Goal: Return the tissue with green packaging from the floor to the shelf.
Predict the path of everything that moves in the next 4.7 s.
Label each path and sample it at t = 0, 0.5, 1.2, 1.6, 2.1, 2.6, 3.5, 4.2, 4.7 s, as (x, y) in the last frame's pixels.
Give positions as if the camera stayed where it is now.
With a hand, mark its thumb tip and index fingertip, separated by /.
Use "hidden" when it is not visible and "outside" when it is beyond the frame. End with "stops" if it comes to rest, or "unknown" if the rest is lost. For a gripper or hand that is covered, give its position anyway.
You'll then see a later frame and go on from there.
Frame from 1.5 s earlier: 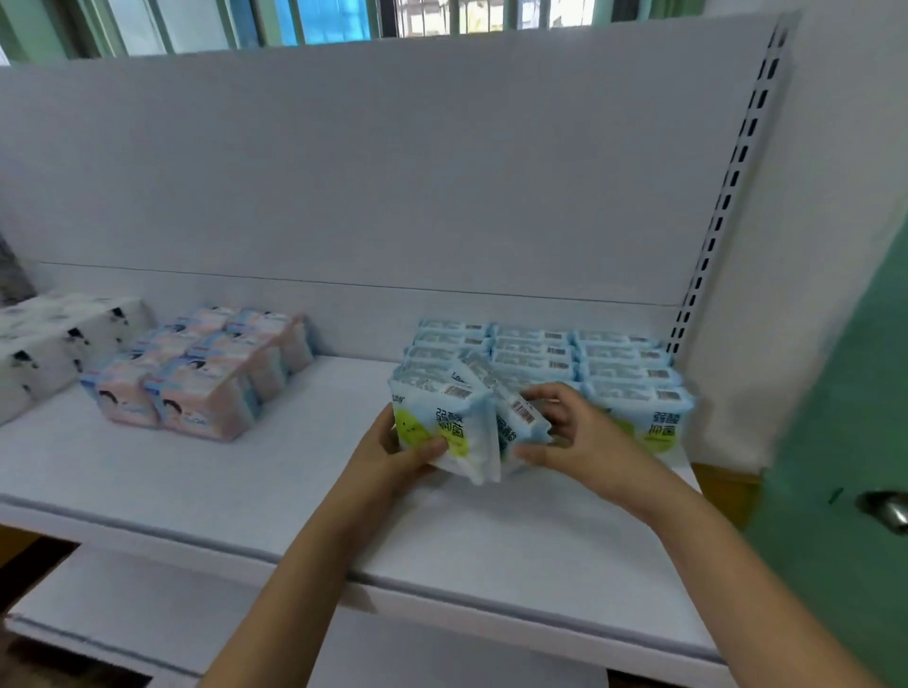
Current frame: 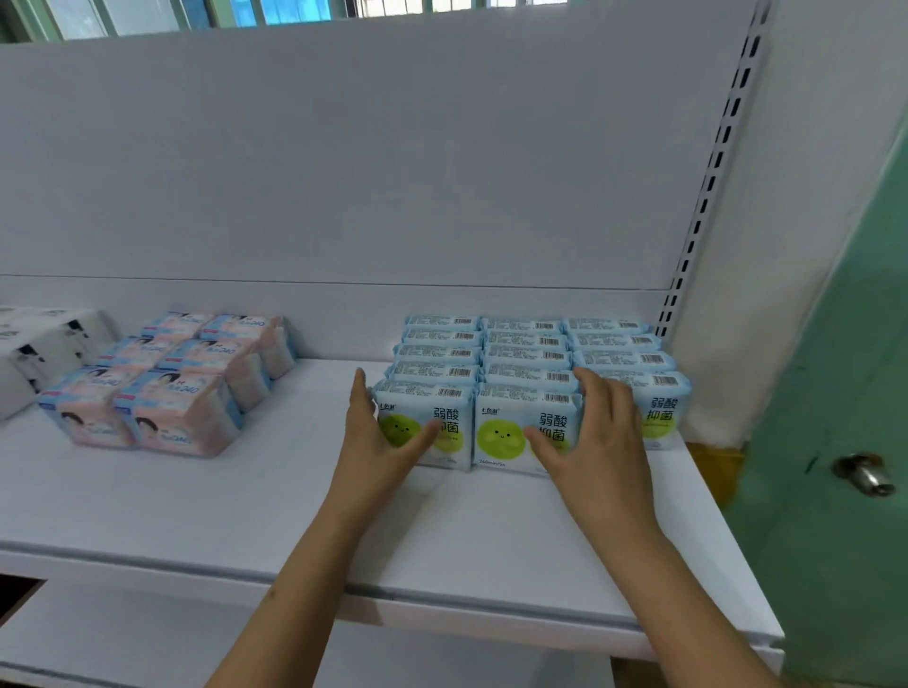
pair of blue tissue packs with green circles: (475, 427) (441, 435) stops
left hand: (442, 420)/(364, 366) (331, 341)/(283, 312) outside unknown
right hand: (527, 427)/(577, 374) (406, 398)/(433, 328) unknown

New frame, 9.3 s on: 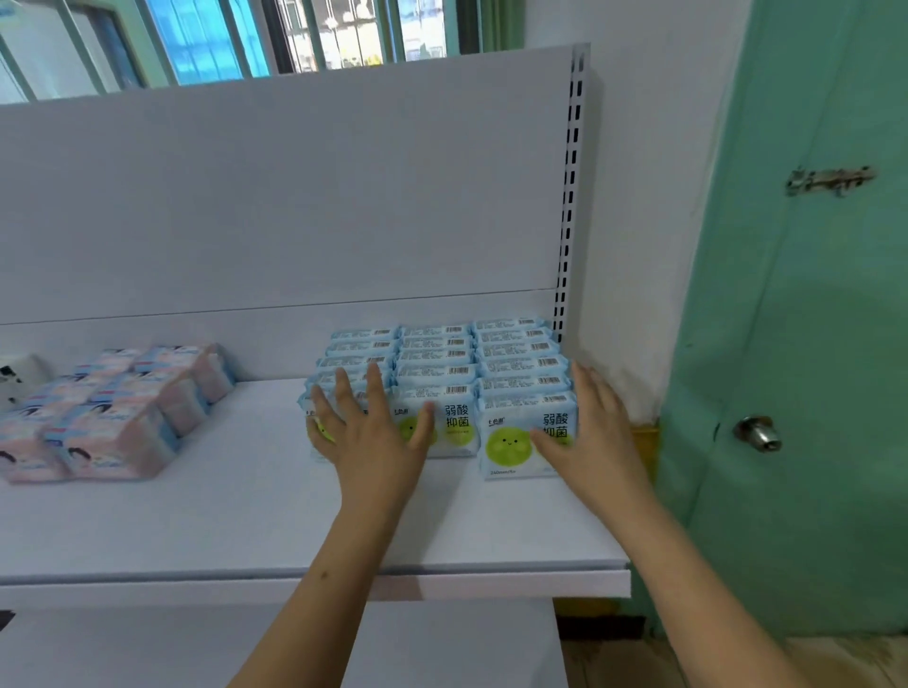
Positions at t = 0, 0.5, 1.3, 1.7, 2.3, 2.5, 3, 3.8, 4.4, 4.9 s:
left hand: (430, 400)/(368, 362) (394, 322)/(356, 289) unknown
right hand: (527, 426)/(569, 358) (431, 400)/(454, 335) unknown

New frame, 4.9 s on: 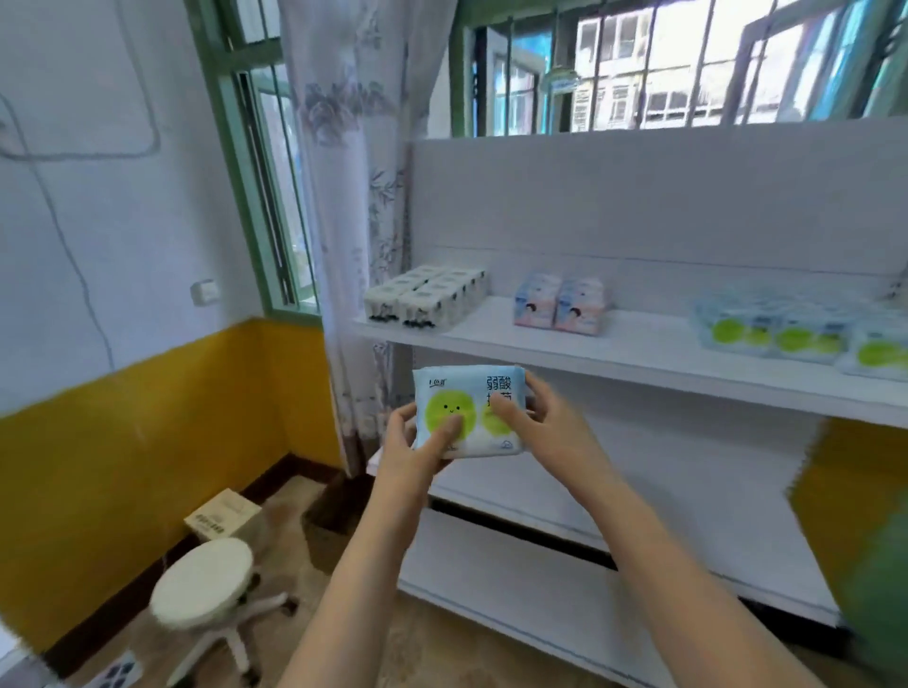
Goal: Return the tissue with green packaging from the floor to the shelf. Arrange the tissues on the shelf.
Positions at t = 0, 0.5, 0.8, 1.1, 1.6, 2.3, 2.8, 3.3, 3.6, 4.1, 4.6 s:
pair of blue tissue packs with green circles: (470, 411) (814, 355) (843, 345) (802, 330) (789, 319) (793, 316) (805, 315) (831, 309) (831, 309) hidden hidden
left hand: (458, 417)/(431, 405) (776, 366)/(740, 352) (761, 329)/(772, 342) (755, 328)/(751, 331) (725, 327)/(732, 322) (735, 337)/(722, 303) (749, 335)/(709, 295) (691, 299)/(666, 281) (602, 318)/(574, 307) (431, 497)/(386, 490) outside
right hand: (491, 396)/(501, 371) (805, 359)/(829, 332) (832, 354)/(859, 339) (806, 337)/(820, 327) (807, 334)/(822, 308) (825, 330)/(830, 311) (824, 337)/(834, 310) (756, 294)/(744, 274) (662, 329)/(643, 306) (529, 495)/(497, 455) (323, 674)/(303, 630)

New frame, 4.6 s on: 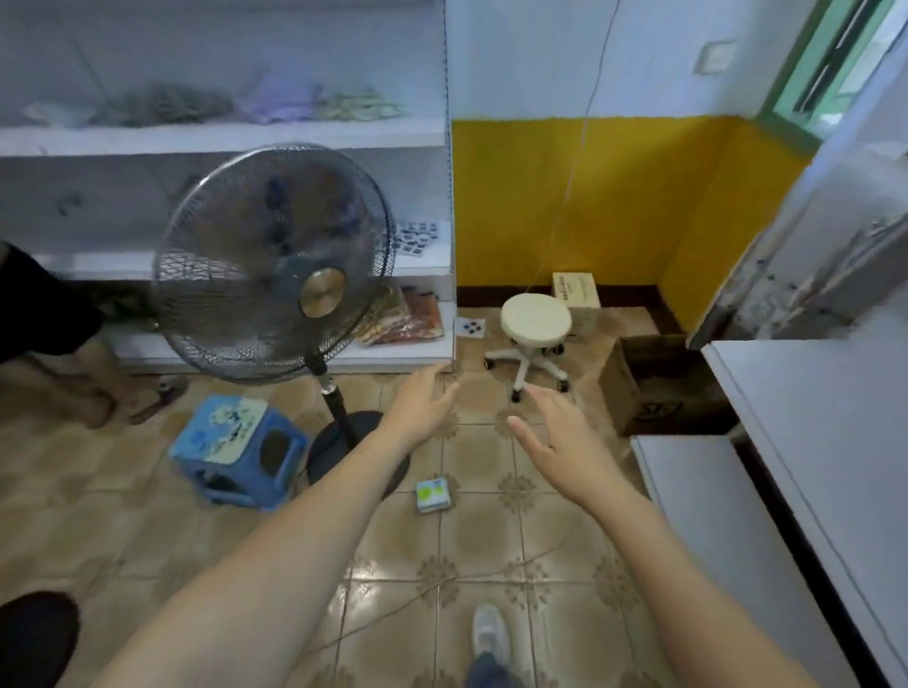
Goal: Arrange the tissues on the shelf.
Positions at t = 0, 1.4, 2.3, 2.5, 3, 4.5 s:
pair of blue tissue packs with green circles: (433, 494) (431, 489) (447, 353) (449, 287) (454, 176) hidden
left hand: (456, 383)/(441, 365) (428, 484)/(424, 491) (425, 349)/(449, 363) (434, 295)/(448, 309) (453, 212)/(453, 217) unknown
right hand: (508, 414)/(524, 379) (436, 489)/(439, 493) (453, 360)/(455, 364) (460, 301)/(462, 305) (497, 200)/(512, 203) unknown

